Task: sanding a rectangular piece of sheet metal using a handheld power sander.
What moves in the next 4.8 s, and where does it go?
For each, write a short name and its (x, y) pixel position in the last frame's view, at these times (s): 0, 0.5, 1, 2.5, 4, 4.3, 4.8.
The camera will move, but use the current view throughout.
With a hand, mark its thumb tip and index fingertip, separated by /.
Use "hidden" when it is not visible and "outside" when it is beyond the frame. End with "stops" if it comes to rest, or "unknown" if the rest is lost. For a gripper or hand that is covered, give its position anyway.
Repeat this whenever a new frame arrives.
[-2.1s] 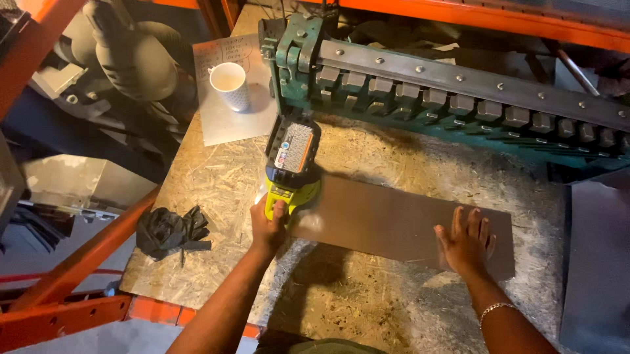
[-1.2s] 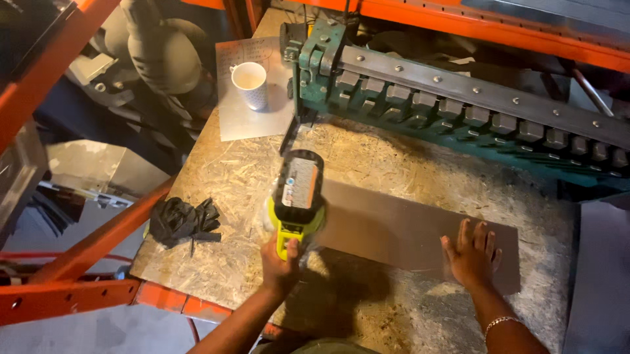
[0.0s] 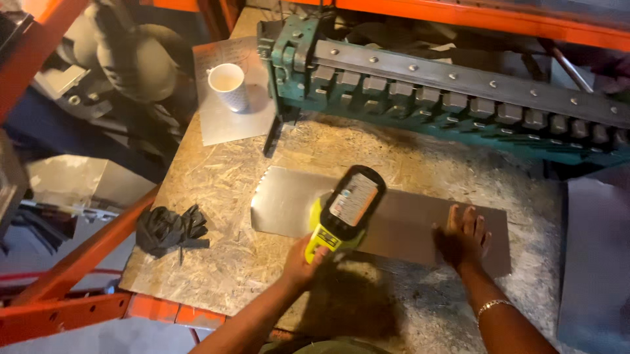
yellow-green and black cordless sander: (344, 213) (404, 217) (350, 185) (382, 184) (269, 174) (286, 176) (355, 183)
left hand: (329, 250)/(324, 249) (388, 246)/(379, 249) (337, 211)/(333, 216) (375, 213)/(366, 218) (263, 201)/(268, 216) (283, 207)/(285, 218) (349, 215)/(344, 217)

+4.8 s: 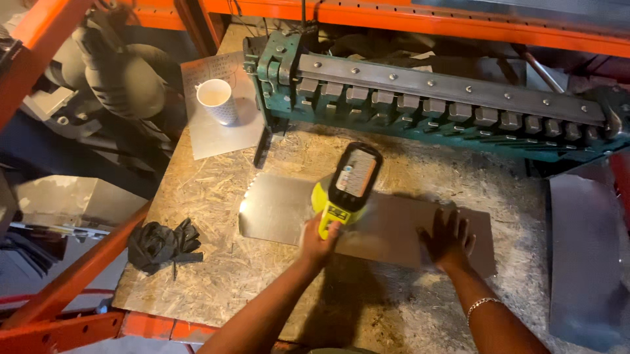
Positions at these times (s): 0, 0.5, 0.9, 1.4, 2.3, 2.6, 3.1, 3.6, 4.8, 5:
yellow-green and black cordless sander: (345, 190) (401, 190) (398, 195) (330, 200) (266, 190) (285, 192) (345, 202) (405, 208) (263, 200) (260, 203)
left hand: (342, 221)/(337, 224) (391, 219)/(381, 225) (386, 226)/(378, 231) (317, 232)/(313, 230) (270, 221)/(273, 233) (283, 227)/(285, 236) (344, 235)/(338, 235) (395, 244)/(385, 245) (266, 235)/(268, 241) (261, 238)/(262, 245)

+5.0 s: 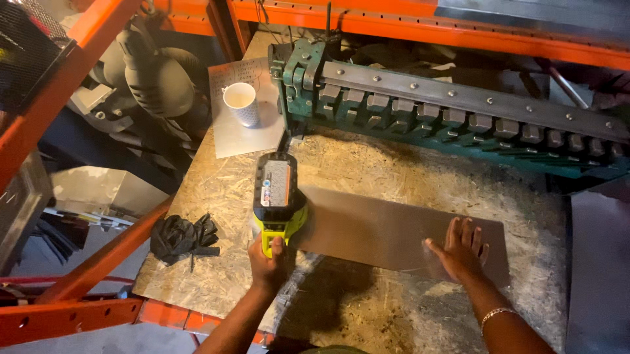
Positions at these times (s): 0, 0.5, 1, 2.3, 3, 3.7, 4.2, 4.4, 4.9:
yellow-green and black cordless sander: (278, 203) (301, 214) (353, 214) (363, 200) (274, 185) (295, 194) (281, 188) (265, 194) (285, 212)
left hand: (277, 237)/(277, 244) (295, 252)/(298, 255) (344, 248)/(340, 248) (347, 229)/(343, 231) (266, 212)/(268, 226) (285, 225)/(285, 237) (275, 218)/(275, 230) (260, 226)/(264, 237) (279, 250)/(282, 254)
right hand: (428, 238)/(458, 217) (426, 241)/(457, 219) (437, 236)/(456, 218) (441, 240)/(456, 221) stops

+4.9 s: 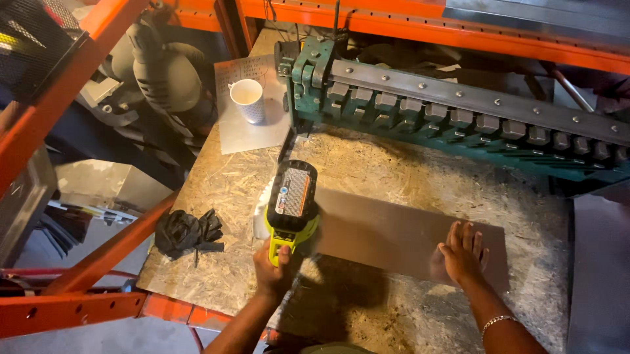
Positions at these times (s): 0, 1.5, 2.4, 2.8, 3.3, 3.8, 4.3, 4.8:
yellow-green and black cordless sander: (291, 209) (352, 216) (334, 208) (286, 190) (306, 185) (366, 190) (416, 193) (430, 200)
left hand: (285, 247)/(287, 251) (344, 252)/(344, 256) (326, 240)/(321, 243) (279, 218)/(283, 232) (304, 216)/(305, 225) (358, 220)/(355, 226) (410, 216)/(402, 229) (417, 227)/(406, 234)

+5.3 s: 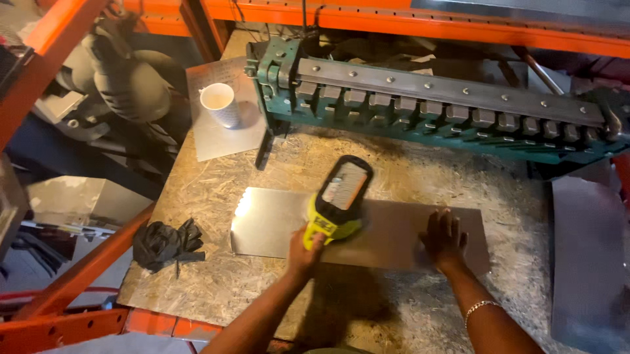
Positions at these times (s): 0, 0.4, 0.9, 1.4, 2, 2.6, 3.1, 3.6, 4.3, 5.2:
yellow-green and black cordless sander: (337, 202) (269, 199) (267, 197) (341, 205) (395, 225) (301, 209) (250, 207) (297, 217) (394, 217) (383, 201)
long rectangular metal sheet: (361, 233) (361, 231) (361, 230) (364, 229) (357, 228) (364, 227) (363, 226) (362, 226) (351, 223) (348, 222)
left hand: (324, 232)/(322, 237) (262, 232)/(264, 244) (260, 227)/(264, 240) (335, 241)/(332, 241) (376, 251)/(371, 255) (284, 242)/(286, 250) (235, 237)/(241, 251) (275, 249)/(279, 261) (381, 246)/(374, 250) (371, 226)/(364, 226)
right hand: (420, 231)/(434, 211) (423, 231)/(435, 209) (422, 231)/(436, 208) (423, 234)/(434, 210) (424, 240)/(434, 222) (423, 230)/(438, 208) (421, 231)/(436, 209) (423, 230)/(438, 208) (436, 241)/(445, 211) (436, 248)/(441, 212)

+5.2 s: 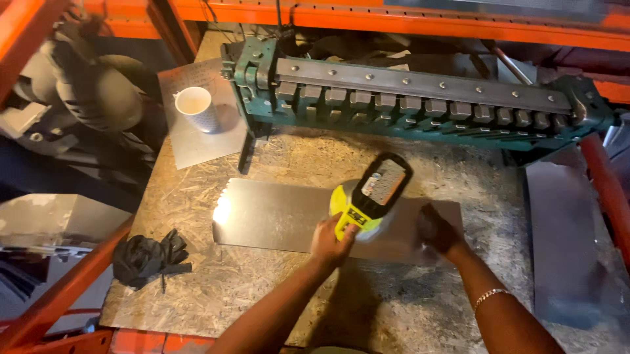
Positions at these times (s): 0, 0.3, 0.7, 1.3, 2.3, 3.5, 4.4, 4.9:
yellow-green and black cordless sander: (368, 199) (304, 192) (236, 190) (235, 190) (359, 196) (318, 203) (202, 196) (237, 204)
left hand: (358, 225)/(351, 225) (290, 223)/(292, 233) (225, 220)/(236, 237) (230, 221)/(237, 233) (354, 228)/(349, 232) (306, 234)/(303, 236) (200, 227)/(210, 241) (224, 235)/(232, 246)
right hand: (421, 240)/(424, 205) (421, 242)/(419, 207) (419, 241)/(422, 207) (416, 243)/(418, 207) (414, 241)/(416, 204) (419, 234)/(416, 219) (409, 244)/(417, 207) (408, 242)/(415, 206)

